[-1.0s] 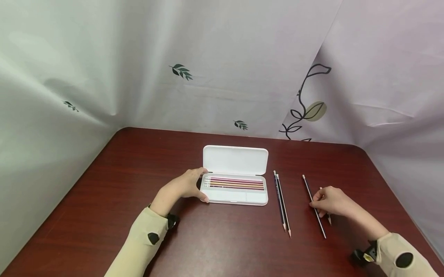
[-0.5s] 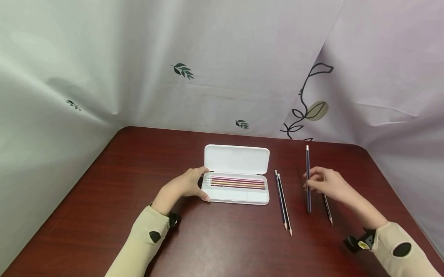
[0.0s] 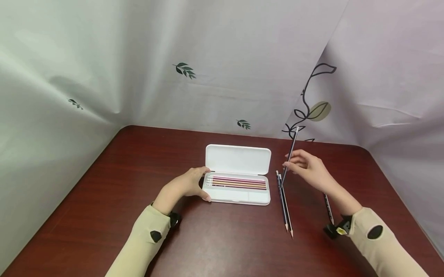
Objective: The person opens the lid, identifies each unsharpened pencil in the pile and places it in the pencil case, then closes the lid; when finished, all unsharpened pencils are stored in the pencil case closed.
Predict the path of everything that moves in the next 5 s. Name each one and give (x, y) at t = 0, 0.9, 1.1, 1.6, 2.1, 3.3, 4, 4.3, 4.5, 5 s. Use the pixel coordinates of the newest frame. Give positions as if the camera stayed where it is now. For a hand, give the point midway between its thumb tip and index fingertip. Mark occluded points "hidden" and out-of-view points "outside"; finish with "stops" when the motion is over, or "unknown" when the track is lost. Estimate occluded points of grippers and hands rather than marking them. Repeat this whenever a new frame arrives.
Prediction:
dark blue striped unsharpened pencil: (289, 158) (257, 162) (248, 166) (239, 173) stops
left hand: (207, 187) (206, 186) (207, 186) (207, 186) (206, 187) (207, 187) (199, 167) (202, 149) (208, 150) (208, 154)
right hand: (285, 162) (254, 166) (247, 171) (245, 180) (252, 181) (311, 195) (310, 189) (292, 164) (276, 155) (266, 160)

